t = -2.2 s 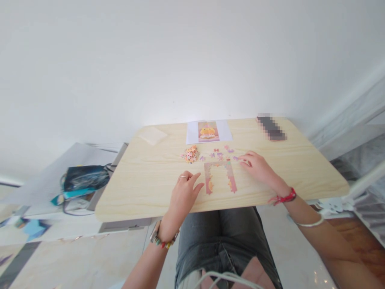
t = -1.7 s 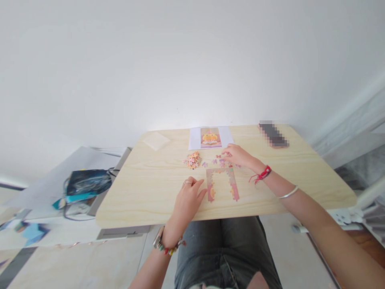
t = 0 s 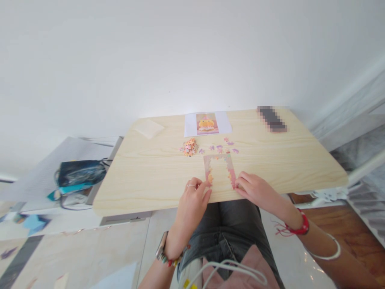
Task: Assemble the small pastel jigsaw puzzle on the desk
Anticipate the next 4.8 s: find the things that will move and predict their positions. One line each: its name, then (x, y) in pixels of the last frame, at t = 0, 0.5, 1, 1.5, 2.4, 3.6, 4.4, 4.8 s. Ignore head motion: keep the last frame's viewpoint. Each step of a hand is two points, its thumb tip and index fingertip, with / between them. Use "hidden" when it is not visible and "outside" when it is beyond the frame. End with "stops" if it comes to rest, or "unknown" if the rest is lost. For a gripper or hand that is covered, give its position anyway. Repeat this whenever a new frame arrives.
pink puzzle piece: (228, 151) (228, 151) (228, 151) (228, 151) (227, 149) (218, 178) (218, 180) (212, 189)
left hand: (208, 190)/(210, 185) (227, 198)/(230, 191) (229, 198)/(233, 191) (229, 195)/(233, 189) (205, 182)/(206, 174) (212, 183)/(212, 175) (217, 182)/(217, 183) (209, 192)/(211, 188)
right hand: (237, 189)/(237, 190) (235, 187)/(237, 188) (238, 188)/(238, 190) (239, 189)/(239, 193) (230, 152)/(227, 153) (221, 177)/(224, 177) (221, 180)/(224, 180) (215, 191)/(217, 190)

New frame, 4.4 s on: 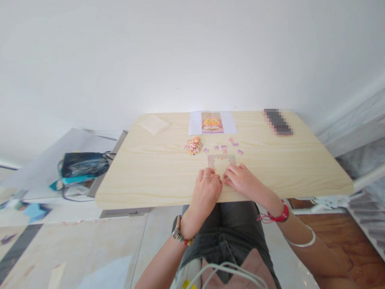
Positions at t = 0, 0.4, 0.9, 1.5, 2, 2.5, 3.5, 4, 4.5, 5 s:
pink puzzle piece: (221, 180) (215, 189) (212, 188) (212, 188) (212, 188) (213, 189) hidden hidden hidden hidden
left hand: (220, 182)/(220, 183) (212, 192)/(214, 188) (208, 191)/(211, 186) (208, 191)/(212, 187) (210, 191)/(213, 189) (208, 188)/(210, 179) (208, 172)/(208, 163) (206, 170)/(208, 160) (209, 165)/(211, 157) (208, 162)/(210, 155)
right hand: (224, 180)/(227, 180) (218, 191)/(219, 190) (215, 190)/(216, 189) (216, 190)/(215, 191) (217, 190)/(216, 193) (235, 180)/(231, 171) (235, 170)/(230, 159) (236, 167)/(232, 157) (236, 163)/(232, 155) (235, 163)/(230, 154)

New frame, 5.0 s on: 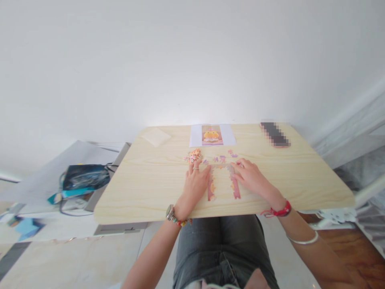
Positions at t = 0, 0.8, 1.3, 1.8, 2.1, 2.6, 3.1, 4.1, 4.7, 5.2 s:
pink-purple puzzle piece: hidden hidden (222, 158) (222, 158) (222, 158) (222, 158) (226, 158) (213, 201) (212, 204) (212, 204)
left hand: (208, 174)/(211, 167) (196, 175)/(197, 173) (196, 176)/(197, 173) (195, 180)/(195, 175) (196, 181)/(196, 177) (196, 183)/(197, 179) (198, 185)/(198, 181) (203, 201)/(206, 196) (208, 208)/(212, 207) (209, 206)/(213, 203)
right hand: (235, 175)/(230, 166) (206, 162)/(209, 162) (232, 152)/(231, 149) (230, 153)/(230, 153) (229, 152)/(229, 153) (221, 159)/(226, 160) (226, 160)/(228, 160) (217, 198)/(220, 199) (216, 202)/(218, 204) (217, 204)/(215, 206)

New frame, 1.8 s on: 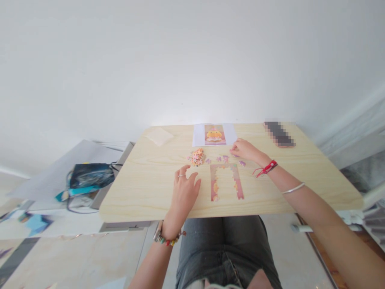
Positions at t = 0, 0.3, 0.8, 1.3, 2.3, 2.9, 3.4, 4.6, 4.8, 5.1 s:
pink-purple puzzle piece: (226, 158) (226, 158) (225, 158) (229, 158) (217, 201) (215, 203) stops
light pink puzzle piece: hidden hidden hidden hidden (231, 152) (231, 152) (231, 152) (231, 150) (230, 151) (224, 180)
left hand: (198, 179)/(198, 175) (199, 181)/(200, 177) (199, 183)/(200, 179) (201, 185)/(201, 181) (207, 201)/(209, 196) (212, 208)/(215, 207) (212, 206)/(216, 203) (203, 197)/(206, 191) (203, 197)/(206, 191) (207, 193)/(211, 188)
right hand: (233, 152)/(233, 152) (232, 152)/(232, 152) (224, 158)/(229, 160) (229, 160)/(231, 159) (220, 198)/(223, 199) (219, 202)/(221, 204) (220, 204)/(219, 206) (231, 151)/(233, 153) (231, 152)/(234, 155) (226, 182)/(227, 181)

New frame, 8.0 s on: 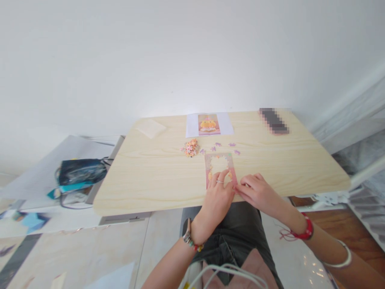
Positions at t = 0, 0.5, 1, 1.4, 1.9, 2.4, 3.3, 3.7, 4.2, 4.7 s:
purple corner puzzle piece: (237, 152) (237, 152) (237, 152) (237, 152) (237, 153) (240, 155) (246, 168) (246, 172) (246, 175) (229, 192)
left hand: (233, 191)/(233, 188) (226, 191)/(227, 187) (205, 173)/(207, 162) (206, 170)/(207, 160) (204, 168)/(205, 157) (198, 182)/(198, 170) (209, 189)/(211, 178) (207, 190)/(210, 179) (205, 192)/(208, 181) (205, 194)/(209, 186)
right hand: (240, 191)/(238, 191) (240, 192)/(237, 191) (234, 174)/(229, 159) (232, 171)/(227, 158) (237, 158)/(234, 153) (242, 156)/(242, 157) (246, 172)/(246, 170) (248, 174)/(245, 171) (249, 175)/(246, 175) (233, 191)/(232, 191)

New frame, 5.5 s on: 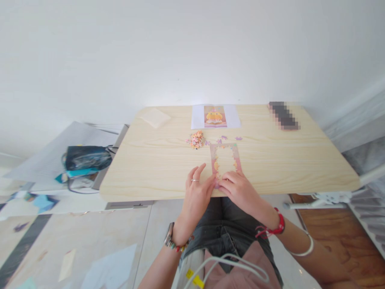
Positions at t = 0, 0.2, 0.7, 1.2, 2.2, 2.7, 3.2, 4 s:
purple puzzle piece: (208, 143) (208, 143) (208, 143) (208, 143) (228, 172) (226, 177) (222, 185) (222, 185)
left hand: (212, 184)/(217, 177) (213, 184)/(217, 176) (210, 181)/(213, 171) (202, 169)/(204, 161) (214, 186)/(217, 176) (216, 187)/(218, 178) (215, 187)/(218, 179) (218, 185)/(221, 179)
right hand: (219, 188)/(219, 187) (220, 187)/(220, 191) (244, 160)/(239, 160) (210, 143)/(213, 146) (228, 172)/(228, 172) (227, 180)/(229, 178) (224, 187)/(225, 185) (223, 187)/(227, 190)

